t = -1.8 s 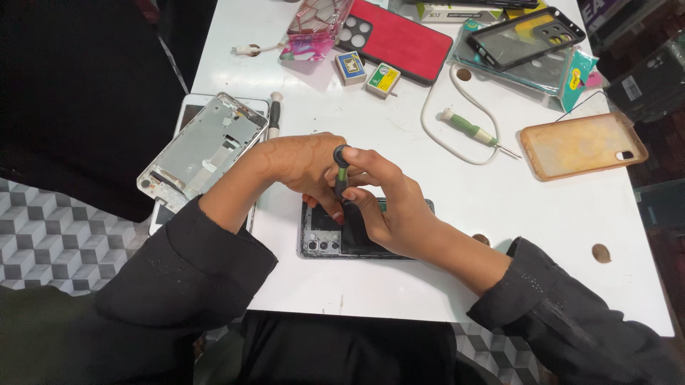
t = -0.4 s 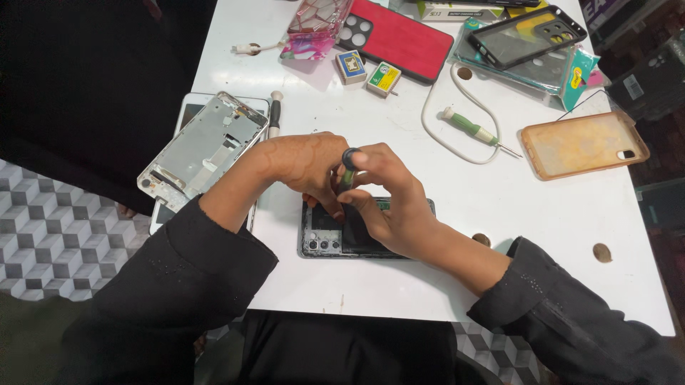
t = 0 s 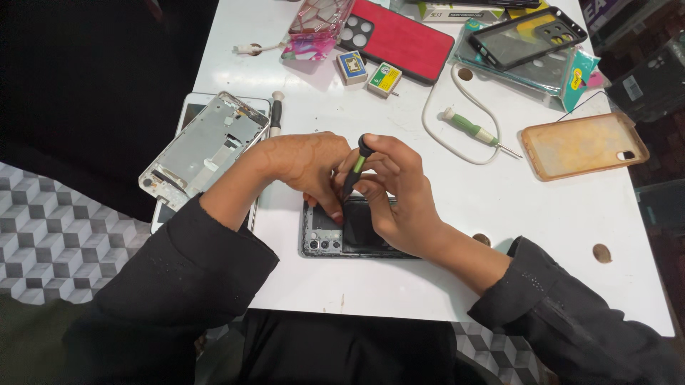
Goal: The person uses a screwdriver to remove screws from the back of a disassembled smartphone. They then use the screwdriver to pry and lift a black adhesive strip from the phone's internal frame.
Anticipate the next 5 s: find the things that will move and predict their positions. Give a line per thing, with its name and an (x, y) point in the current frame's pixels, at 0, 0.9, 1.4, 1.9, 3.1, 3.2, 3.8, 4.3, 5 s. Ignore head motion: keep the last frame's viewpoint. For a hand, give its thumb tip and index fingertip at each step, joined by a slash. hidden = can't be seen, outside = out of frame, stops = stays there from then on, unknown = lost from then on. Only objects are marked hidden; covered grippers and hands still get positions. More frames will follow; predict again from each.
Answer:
black and green precision screwdriver: (354, 172) (357, 169) (358, 167) (361, 167) (379, 151) (380, 152) (379, 152) (377, 152) (377, 143)
left hand: (334, 221)/(330, 205) (326, 222)/(330, 196) (346, 245)/(349, 213) (340, 222)/(340, 205) (332, 151)/(322, 144) (333, 152)/(318, 145) (335, 152)/(317, 143) (354, 115)/(333, 121) (364, 116)/(342, 120)
right hand: (361, 184)/(368, 140) (362, 178)/(373, 133) (364, 178)/(375, 132) (365, 178)/(380, 133) (379, 165)/(392, 124) (378, 165)/(391, 123) (377, 166)/(390, 120) (371, 170)/(390, 118) (369, 170)/(397, 102)

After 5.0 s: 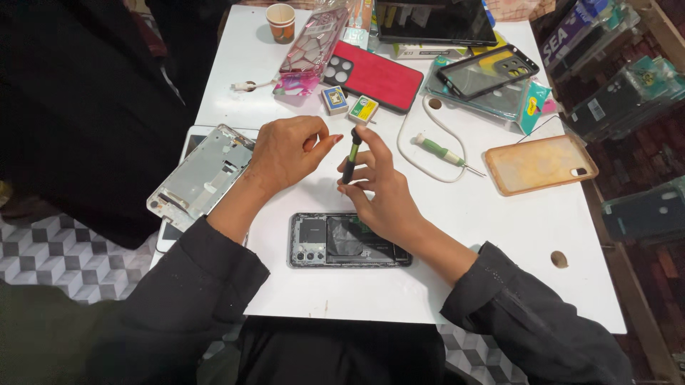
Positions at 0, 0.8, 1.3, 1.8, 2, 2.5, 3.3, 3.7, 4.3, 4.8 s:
left hand: (338, 140)/(319, 144) (328, 151)/(311, 153) (329, 159)/(316, 158) (329, 162)/(316, 160) (329, 162)/(316, 161) (327, 159)/(315, 152) (291, 151)/(295, 155) (304, 148)/(308, 149) (288, 146)/(293, 147) (308, 165)/(300, 155)
right hand: (345, 187)/(364, 127) (344, 190)/(356, 132) (344, 190)/(355, 130) (343, 192)/(354, 130) stops

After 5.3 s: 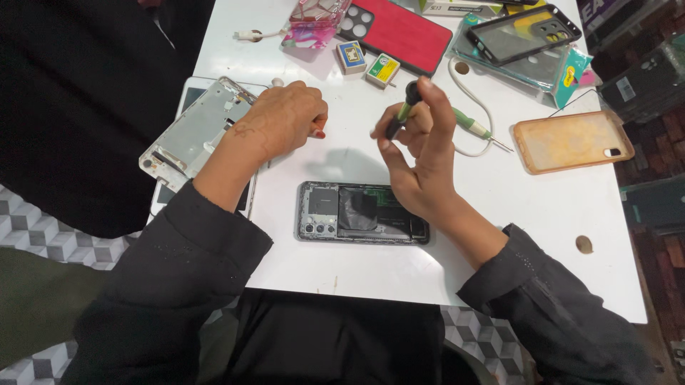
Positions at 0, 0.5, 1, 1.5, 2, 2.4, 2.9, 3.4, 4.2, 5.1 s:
black and green precision screwdriver: (399, 118) (336, 189) (376, 144) (404, 150) (414, 145) (423, 160) (411, 169) (410, 148) (389, 183) (393, 168)
black smartphone with back removed: (363, 213) (364, 214) (387, 208) (396, 202) (393, 198) (398, 203) (392, 215) stops
left hand: (315, 130)/(311, 131) (316, 105)/(312, 99) (324, 96)/(308, 101) (325, 124)/(306, 117) (329, 127)/(309, 120) (327, 126)/(315, 123) (342, 143)/(328, 134) (358, 152)/(351, 147) (348, 189)/(349, 177) (355, 163)/(357, 154)
right hand: (382, 142)/(415, 88) (340, 250)/(306, 173) (347, 186)/(368, 134) (407, 201)/(375, 141) (395, 182)/(404, 134) (395, 198)/(421, 154) (385, 227)/(409, 155) (377, 166)/(394, 135) (374, 178)/(360, 174) (388, 156)/(373, 147)

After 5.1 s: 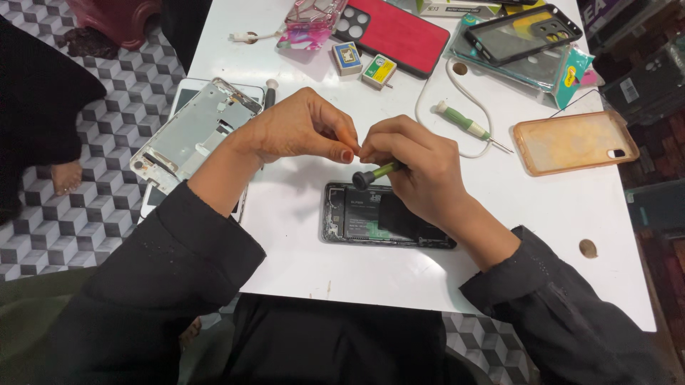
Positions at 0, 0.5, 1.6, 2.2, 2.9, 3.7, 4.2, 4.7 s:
black and green precision screwdriver: (390, 168) (384, 155) (368, 172) (365, 165) (362, 161) (351, 181) stops
left hand: (352, 163)/(355, 154) (352, 74)/(347, 105) (345, 68)/(338, 104) (350, 70)/(341, 105) (349, 74)/(339, 108) stops
right hand: (386, 156)/(370, 147) (365, 164)/(363, 151) (351, 183)/(363, 152) (349, 175)/(354, 155) (348, 178)/(361, 155) (349, 197)/(352, 168) stops

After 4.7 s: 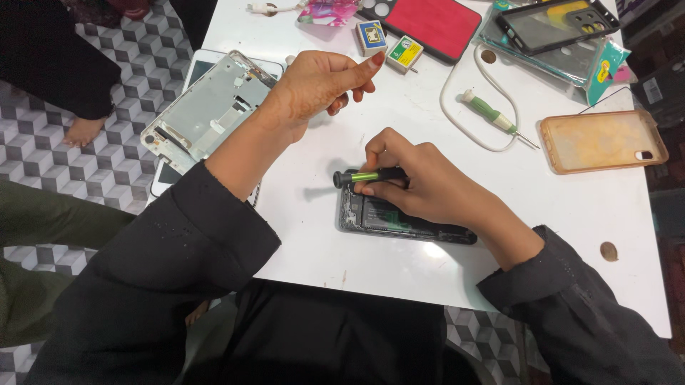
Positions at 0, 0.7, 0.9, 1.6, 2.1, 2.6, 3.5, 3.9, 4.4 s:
black and green precision screwdriver: (375, 175) (376, 178) (375, 177) (374, 174) (376, 172) (376, 172) (375, 171) (418, 119) (403, 146)
left hand: (382, 61)/(365, 97) (382, 63)/(367, 97) (383, 63)/(368, 97) (383, 65)/(368, 98) (384, 65)/(369, 99) (385, 65)/(369, 98) (386, 68)/(369, 102) (380, 97)/(368, 110) (356, 190)/(350, 173)
right hand: (366, 189)/(372, 161) (366, 193)/(372, 163) (367, 192)/(372, 161) (363, 193)/(368, 159) (365, 190)/(369, 157) (364, 190)/(370, 157) (361, 193)/(370, 157) (415, 121)/(414, 117) (412, 143)/(435, 106)

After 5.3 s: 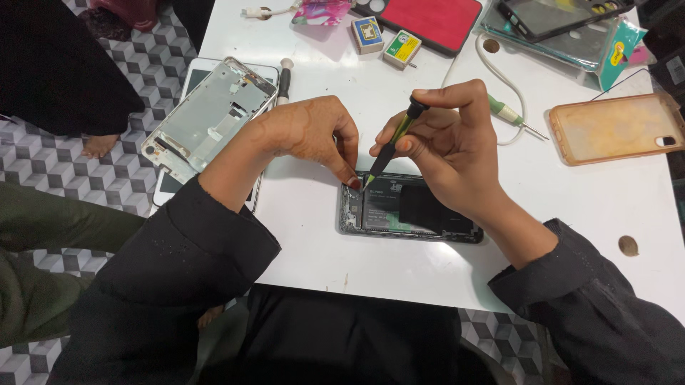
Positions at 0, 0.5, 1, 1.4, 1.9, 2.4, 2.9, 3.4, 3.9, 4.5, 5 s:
black and green precision screwdriver: (392, 144) (387, 157) (376, 171) (375, 172) (372, 163) (373, 170) (378, 176) (384, 164) (379, 163) (384, 166) (369, 171)
left hand: (351, 190)/(348, 173) (352, 190)/(345, 172) (352, 192)/(343, 172) (347, 190)/(349, 173) (356, 206)/(356, 177) (357, 204)/(365, 183) (353, 201)/(364, 180) (343, 89)/(351, 76) (318, 89)/(318, 89) (322, 87)/(327, 85) (313, 85)/(328, 75)
right hand: (401, 139)/(420, 102) (401, 151)/(410, 123) (383, 170)/(391, 141) (366, 183)/(396, 144) (371, 170)/(391, 137) (368, 175)/(388, 147) (364, 187)/(392, 157) (373, 177)/(409, 139) (388, 156)/(414, 137) (400, 144)/(418, 138) (383, 154)/(397, 145)

